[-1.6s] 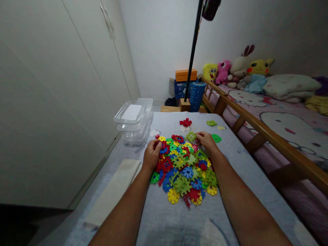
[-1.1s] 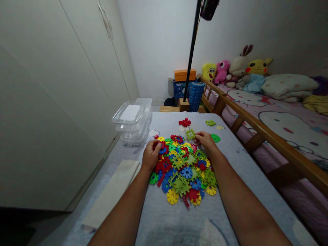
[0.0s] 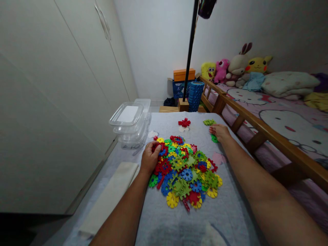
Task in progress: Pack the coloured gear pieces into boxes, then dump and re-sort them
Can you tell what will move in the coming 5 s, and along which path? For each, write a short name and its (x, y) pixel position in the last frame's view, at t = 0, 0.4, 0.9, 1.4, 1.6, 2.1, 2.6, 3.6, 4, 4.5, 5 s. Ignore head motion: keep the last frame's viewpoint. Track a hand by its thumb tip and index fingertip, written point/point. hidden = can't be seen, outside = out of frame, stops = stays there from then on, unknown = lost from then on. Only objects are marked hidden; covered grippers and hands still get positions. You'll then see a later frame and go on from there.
red ring gear piece: (177, 139) (177, 139) (178, 140) (193, 141) (194, 141) (195, 143) (195, 142) (193, 131) (188, 122) (188, 121) (186, 120)
left hand: (160, 146)/(159, 144) (160, 146)/(159, 144) (161, 147)/(160, 145) (162, 149)/(162, 146) (163, 147)/(162, 145) (167, 143)/(164, 141) (173, 151)/(170, 142) (163, 147)/(160, 141) (164, 148)/(163, 143) stops
right hand: (210, 127)/(213, 125) (194, 136)/(192, 134) (175, 147)/(173, 141) (188, 145)/(188, 138) (190, 146)/(190, 138) (196, 147)/(192, 140) (193, 143)/(194, 140) (191, 134)/(193, 131) (190, 122)/(191, 123) (189, 127)/(187, 124) (182, 127)/(179, 124)

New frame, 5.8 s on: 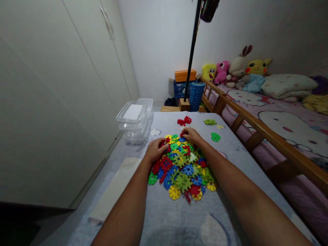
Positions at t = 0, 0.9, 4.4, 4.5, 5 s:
small red connector piece: (182, 135) (186, 123) hidden hidden hidden
left hand: (168, 145)/(168, 141) (168, 145)/(168, 141) (167, 165)/(163, 154) (169, 165)/(164, 153) (172, 154)/(169, 146)
right hand: (184, 136)/(182, 136) (187, 130)/(183, 128) (183, 141)/(178, 138) (183, 143)/(179, 140) (192, 140)/(189, 140)

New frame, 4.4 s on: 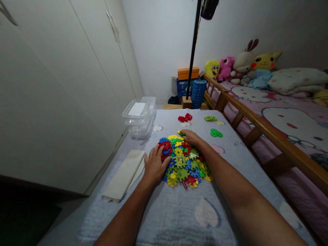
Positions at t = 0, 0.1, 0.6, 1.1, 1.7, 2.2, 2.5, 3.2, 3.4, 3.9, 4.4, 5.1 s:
green round gear piece: hidden hidden hidden (199, 141) (220, 135) stops
yellow round gear piece: hidden hidden hidden hidden hidden hidden hidden hidden hidden hidden (194, 139) (223, 134)
left hand: (167, 157)/(164, 147) (169, 156)/(165, 146) (172, 147)/(170, 140) (168, 148)/(166, 142) (168, 148)/(166, 143) (163, 142)/(163, 142) (163, 143)/(163, 142) stops
right hand: (183, 137)/(178, 133) (184, 138)/(179, 135) (191, 135)/(188, 135) (198, 137)/(197, 133) (222, 133)/(225, 134) (207, 134)/(205, 134) (192, 143)/(191, 138) (192, 144)/(190, 141) (192, 145)/(189, 139) (193, 144)/(189, 139) (192, 140)/(194, 141) (224, 136)/(226, 135)

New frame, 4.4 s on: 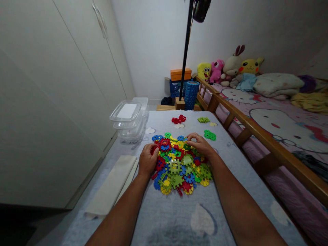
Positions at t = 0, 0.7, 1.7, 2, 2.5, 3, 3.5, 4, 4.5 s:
yellow round gear piece: (188, 141) (216, 135) (219, 151) stops
green round gear piece: hidden hidden hidden hidden (188, 146) (188, 146) (187, 142) (195, 136) (211, 135)
right hand: (187, 143)/(189, 143) (217, 137)/(219, 136) (221, 151)/(221, 150) (215, 153)/(216, 151) (192, 148)/(192, 142) (191, 147)/(190, 145) (191, 143)/(190, 141) (198, 137)/(199, 137) (215, 135)/(215, 135)

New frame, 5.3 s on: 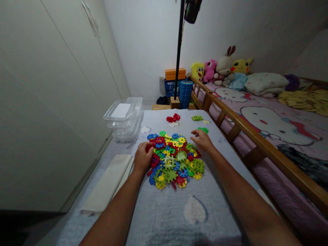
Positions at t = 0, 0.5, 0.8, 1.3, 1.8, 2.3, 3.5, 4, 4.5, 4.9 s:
yellow round gear piece: hidden (182, 141) (207, 139) (211, 146) stops
lime green gear piece: hidden hidden hidden hidden hidden (182, 148) (202, 119) stops
left hand: (152, 148)/(153, 146) (152, 148)/(153, 146) (152, 149)/(153, 146) (155, 150)/(154, 146) (165, 178)/(160, 149) (165, 160)/(159, 146) (153, 147)/(152, 143) stops
right hand: (192, 138)/(191, 134) (185, 141)/(185, 140) (209, 138)/(209, 136) (215, 143)/(214, 142) (183, 159)/(184, 146) (184, 150)/(184, 144) (203, 122)/(202, 122) (204, 122)/(203, 121) (183, 130)/(182, 129) (171, 139)/(165, 137)

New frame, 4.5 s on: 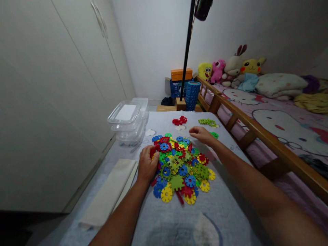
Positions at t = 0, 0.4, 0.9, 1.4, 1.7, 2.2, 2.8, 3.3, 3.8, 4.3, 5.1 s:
small red piece: hidden (174, 139) (184, 128) (185, 124) (182, 123) (182, 123) hidden hidden hidden hidden hidden
blue round gear piece: (180, 139) (180, 139) (180, 139) (180, 139) (180, 139) (181, 137) (227, 163) (236, 180) hidden hidden hidden
red gear piece: (203, 159) (203, 159) (203, 159) (203, 159) (203, 159) (203, 159) (203, 159) (203, 159) (203, 158) (198, 139) (182, 122)
right hand: (190, 134)/(189, 133) (177, 144)/(171, 141) (186, 130)/(185, 130) (184, 126)/(184, 124) (182, 130)/(180, 129) (180, 137)/(181, 135) (225, 161)/(225, 160) (234, 182)/(232, 177) (208, 162)/(204, 156) (198, 143)/(195, 142) (182, 130)/(179, 128)

